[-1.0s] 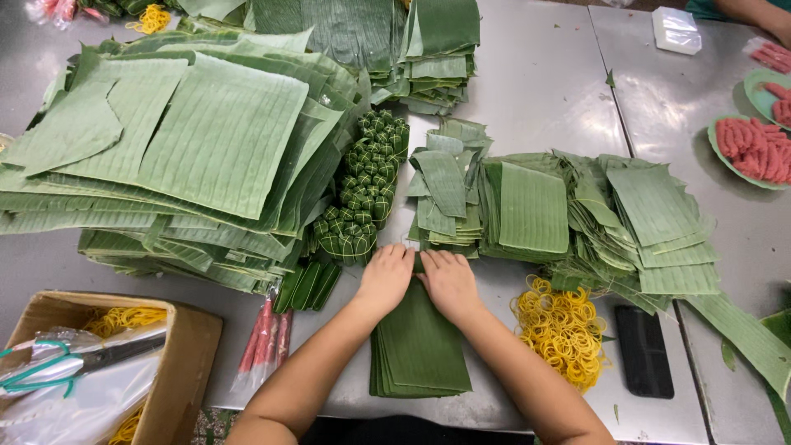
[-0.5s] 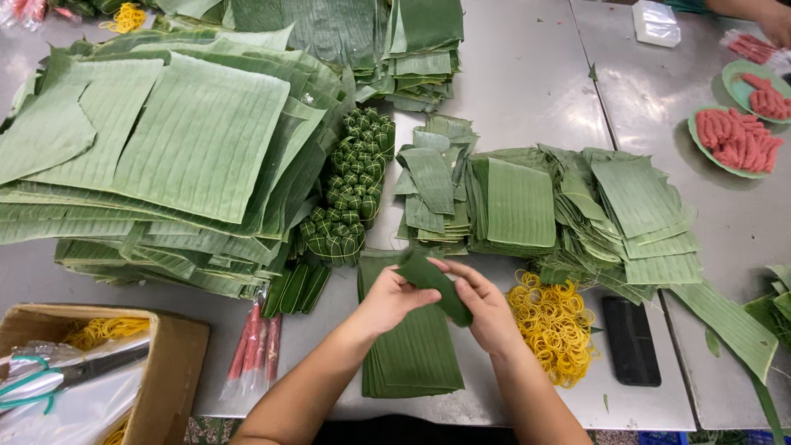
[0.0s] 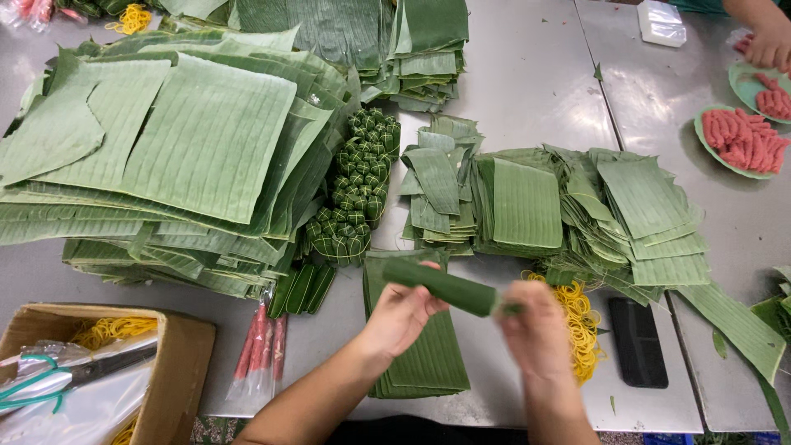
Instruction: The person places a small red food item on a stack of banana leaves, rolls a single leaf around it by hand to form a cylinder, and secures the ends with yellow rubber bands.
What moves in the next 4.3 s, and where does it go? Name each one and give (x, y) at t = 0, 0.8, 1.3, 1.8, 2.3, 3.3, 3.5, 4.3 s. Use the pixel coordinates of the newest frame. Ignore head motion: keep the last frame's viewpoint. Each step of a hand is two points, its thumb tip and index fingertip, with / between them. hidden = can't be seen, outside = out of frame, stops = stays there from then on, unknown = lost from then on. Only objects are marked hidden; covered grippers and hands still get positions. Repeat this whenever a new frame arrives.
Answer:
rolled banana leaf parcel: (440, 287) (444, 308) (452, 323) (447, 346) (442, 324) (445, 310) (434, 304) (449, 324)
left hand: (422, 289)/(436, 271) (437, 302)/(439, 263) (438, 365)/(449, 282) (436, 349)/(456, 309) (445, 357)/(452, 299) (451, 354)/(440, 272) (440, 341)/(429, 266) (443, 363)/(454, 284)
right hand: (533, 302)/(522, 301) (448, 362)/(455, 292) (453, 368)/(455, 308) (445, 357)/(438, 336) (455, 338)/(447, 310) (521, 305)/(530, 296) (557, 310)/(564, 307) (566, 329)/(572, 329)

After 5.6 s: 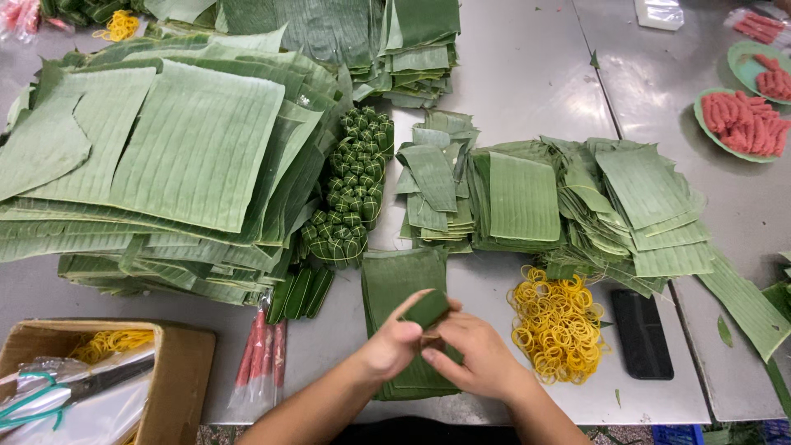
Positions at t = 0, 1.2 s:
rolled banana leaf parcel: (426, 310) (420, 344)
left hand: (420, 323)/(441, 286) (417, 393)/(446, 303)
right hand: (431, 356)/(436, 348) (454, 323)/(436, 332)

